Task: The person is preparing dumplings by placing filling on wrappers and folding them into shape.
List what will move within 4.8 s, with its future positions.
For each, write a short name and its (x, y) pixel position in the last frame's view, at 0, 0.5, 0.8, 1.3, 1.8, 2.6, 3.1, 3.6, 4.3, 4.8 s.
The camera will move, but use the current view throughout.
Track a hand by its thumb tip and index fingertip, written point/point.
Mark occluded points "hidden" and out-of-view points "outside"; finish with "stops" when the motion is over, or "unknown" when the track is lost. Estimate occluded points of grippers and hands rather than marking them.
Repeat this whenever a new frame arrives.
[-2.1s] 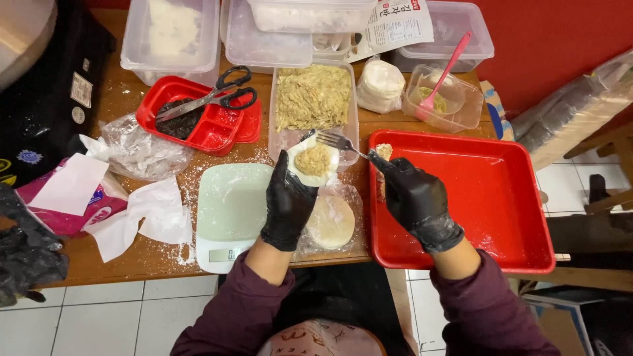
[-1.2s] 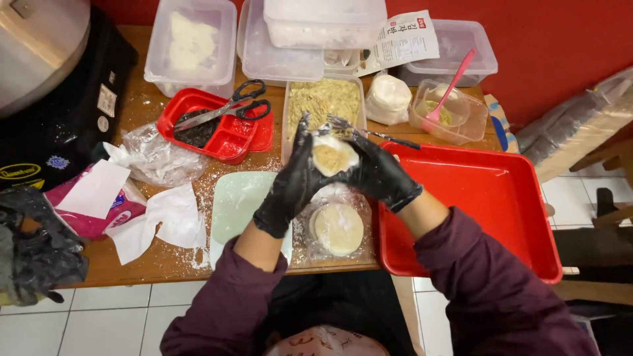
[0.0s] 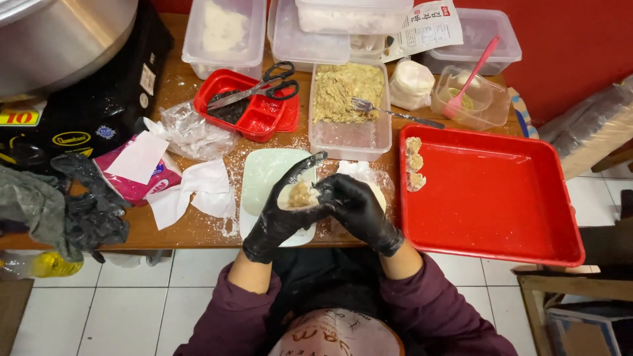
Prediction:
metal fork: (398, 115) (398, 115) (398, 115) (398, 115) (398, 115) (398, 115) (398, 115) (384, 112) (388, 135) (380, 157)
dumpling wrapper with filling: (301, 195) (304, 186) (305, 189) (320, 192) (331, 186) (343, 186) (331, 173) (323, 166) (329, 151) (342, 162)
left hand: (316, 192)/(306, 145) (341, 201)/(312, 148) (343, 200)/(326, 152) (355, 212)/(340, 155) (368, 205)/(366, 166) (377, 194)/(370, 165) (371, 181)/(363, 159) (358, 176)/(346, 167) (358, 165)/(343, 150) (376, 170)/(362, 162)
right hand: (315, 202)/(319, 182) (319, 199)/(325, 197) (322, 200)/(328, 201) (331, 198)/(336, 196) (343, 195)/(349, 191) (361, 196)/(367, 172) (372, 184)/(366, 175) (385, 117)/(384, 99) (411, 142)/(401, 132) (417, 168)/(395, 156)

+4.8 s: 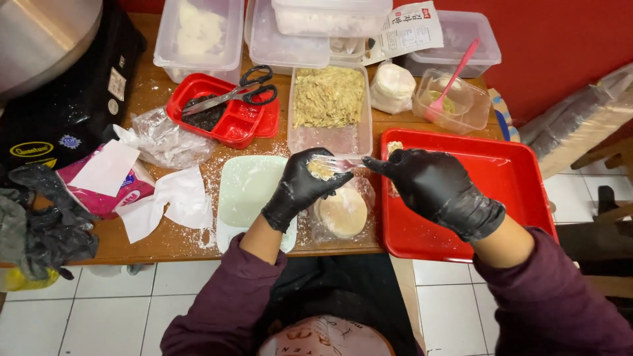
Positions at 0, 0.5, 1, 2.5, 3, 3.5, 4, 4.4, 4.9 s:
metal fork: (358, 162) (363, 174) (362, 169) (372, 126) stops
dumpling wrapper with filling: (320, 167) (324, 167) (325, 166) (350, 171) (379, 186) (410, 204) (397, 204) stops
left hand: (355, 175)/(341, 168) (353, 181)/(343, 165) (352, 178)/(342, 161) (316, 140)/(356, 141) (342, 153)/(385, 156) (309, 149)/(344, 138) (271, 159)/(305, 141) (267, 175)/(294, 161) (276, 171)/(303, 159)
right hand: (396, 173)/(373, 162) (402, 184)/(382, 171) (394, 179)/(383, 170) (350, 186)/(339, 160) (379, 207)/(369, 177) (403, 214)/(408, 194) (383, 204)/(385, 188) (335, 229)/(332, 201) (347, 233)/(343, 220)

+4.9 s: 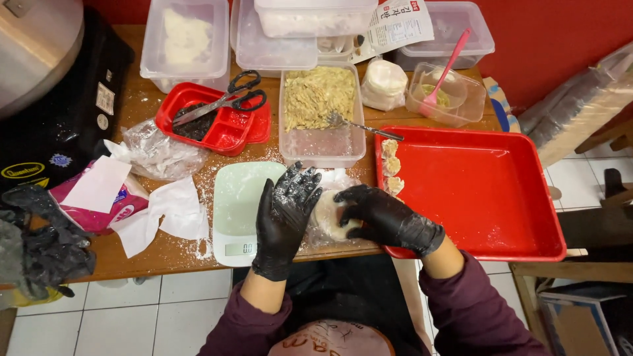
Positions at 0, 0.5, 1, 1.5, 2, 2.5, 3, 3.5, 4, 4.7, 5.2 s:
metal fork: (365, 128) (365, 128) (365, 128) (365, 128) (365, 128) (347, 119) (355, 115) (314, 113) (318, 115) (323, 133) (339, 130)
round dumpling wrapper: hidden (332, 213) (332, 214) (331, 212) (334, 173) (315, 178) (291, 176) stops
left hand: (269, 180)/(296, 165) (272, 178)/(301, 162) (272, 179)/(299, 165) (273, 178)/(300, 164) (261, 171)/(283, 158) (292, 162)/(316, 154) (267, 169)/(280, 165) (269, 156)/(283, 152) stops
right hand: (345, 238)/(340, 224) (340, 237)/(339, 228) (339, 231)/(343, 228) (333, 217)/(333, 211) (336, 156)/(333, 152) (349, 127)/(345, 117) (359, 115)/(356, 116) (319, 125)/(324, 122) (333, 129)/(326, 120) (340, 143)/(321, 135) (365, 138)/(349, 130)

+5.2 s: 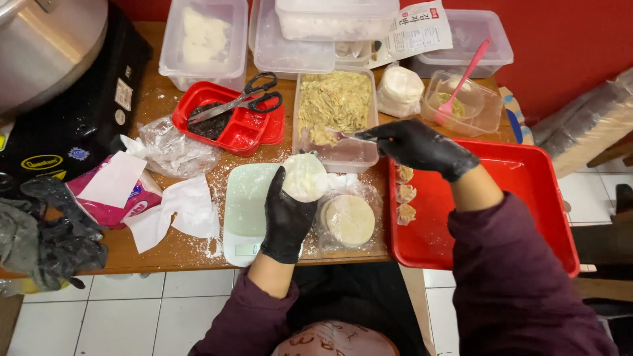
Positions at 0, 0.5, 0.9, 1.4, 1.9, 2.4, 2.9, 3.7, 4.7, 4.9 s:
metal fork: (356, 136) (356, 176) (345, 182) (331, 192) (361, 143) (349, 134) (334, 135) (336, 139) (341, 185) (347, 181)
round dumpling wrapper: (304, 178) (315, 181) (306, 182) (284, 192) (285, 184) (301, 180) (301, 179) (301, 178) (285, 181) (264, 184)
left hand: (284, 162)/(300, 160) (290, 170)/(308, 158) (280, 169)/(305, 158) (259, 180)/(277, 171) (260, 171)/(278, 162) (280, 162)/(298, 160) (278, 160)/(297, 158) (278, 162)/(296, 158) (261, 167)/(281, 157) (238, 173)/(258, 162)
right hand: (383, 147)/(367, 137) (395, 188)/(366, 182) (381, 192)/(361, 187) (356, 207)/(365, 207) (387, 161)/(364, 146) (358, 143)/(361, 136) (354, 151)/(335, 139) (351, 146)/(338, 143) (372, 192)/(352, 186) (382, 192)/(363, 182)

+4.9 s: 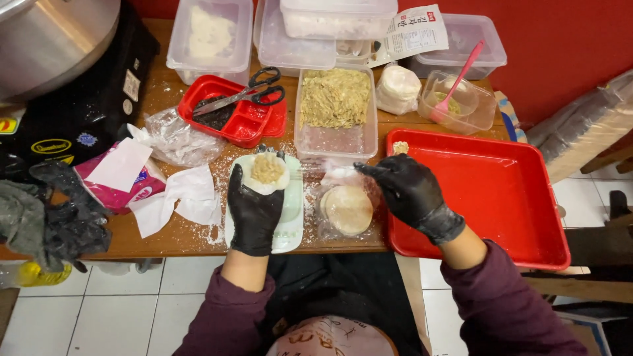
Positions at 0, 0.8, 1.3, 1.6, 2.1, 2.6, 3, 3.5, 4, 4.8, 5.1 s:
metal fork: (346, 167) (310, 160) (319, 163) (340, 153) (374, 125) (365, 126) (347, 125) (358, 124) (350, 128) (336, 125) (334, 122)
round dumpling wrapper: (266, 172) (271, 185) (271, 185) (271, 186) (252, 164) (301, 152) (297, 156) (285, 160) (285, 159) (294, 162) (295, 162)
left hand: (241, 159)/(261, 151) (214, 171)/(213, 165) (249, 179)/(242, 177) (260, 189)/(251, 190) (228, 153)/(244, 147) (287, 139)/(298, 138) (282, 144)/(293, 144) (270, 146)/(282, 145) (267, 142)/(284, 139) (277, 148)/(291, 148) (278, 146)/(293, 147)
right hand: (379, 179)/(362, 169) (334, 174)/(327, 167) (340, 177)/(338, 168) (361, 166)/(355, 156) (384, 134)/(384, 129) (375, 125)/(377, 131) (354, 131)/(359, 131) (370, 129)/(374, 130) (354, 134)/(362, 131) (347, 143)/(340, 130) (349, 137)/(335, 127)

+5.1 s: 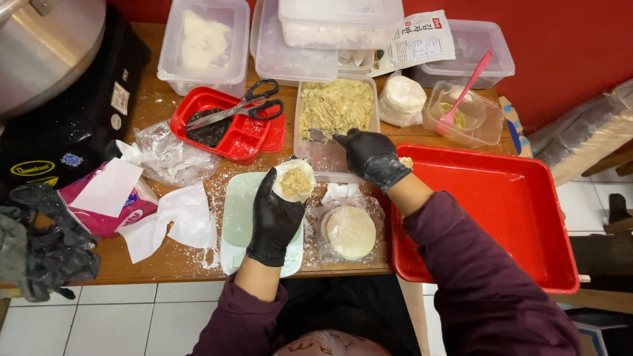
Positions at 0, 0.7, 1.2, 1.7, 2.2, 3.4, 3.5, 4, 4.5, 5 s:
metal fork: (334, 136) (348, 166) (353, 188) (363, 190) (331, 193) (374, 137) (369, 134) (375, 158) stops
round dumpling wrapper: (294, 181) (306, 179) (305, 193) (270, 196) (267, 205) (254, 182) (266, 183) (332, 177) (282, 217) (292, 235)
left hand: (276, 165)/(291, 164) (286, 163)/(307, 157) (284, 179)/(306, 173) (248, 179)/(269, 176) (227, 199)/(223, 183) (222, 177)/(248, 164) (236, 175)/(264, 165) (300, 169)/(284, 131) (259, 216)/(266, 211) (275, 243)/(281, 223)
right hand: (350, 154)/(335, 142) (377, 178)/(364, 169) (382, 191)/(362, 186) (390, 203)/(379, 196) (354, 213)/(347, 204) (390, 155)/(382, 142) (371, 138)/(372, 129) (346, 155)/(327, 154) (303, 227)/(306, 210) (305, 243)/(310, 231)

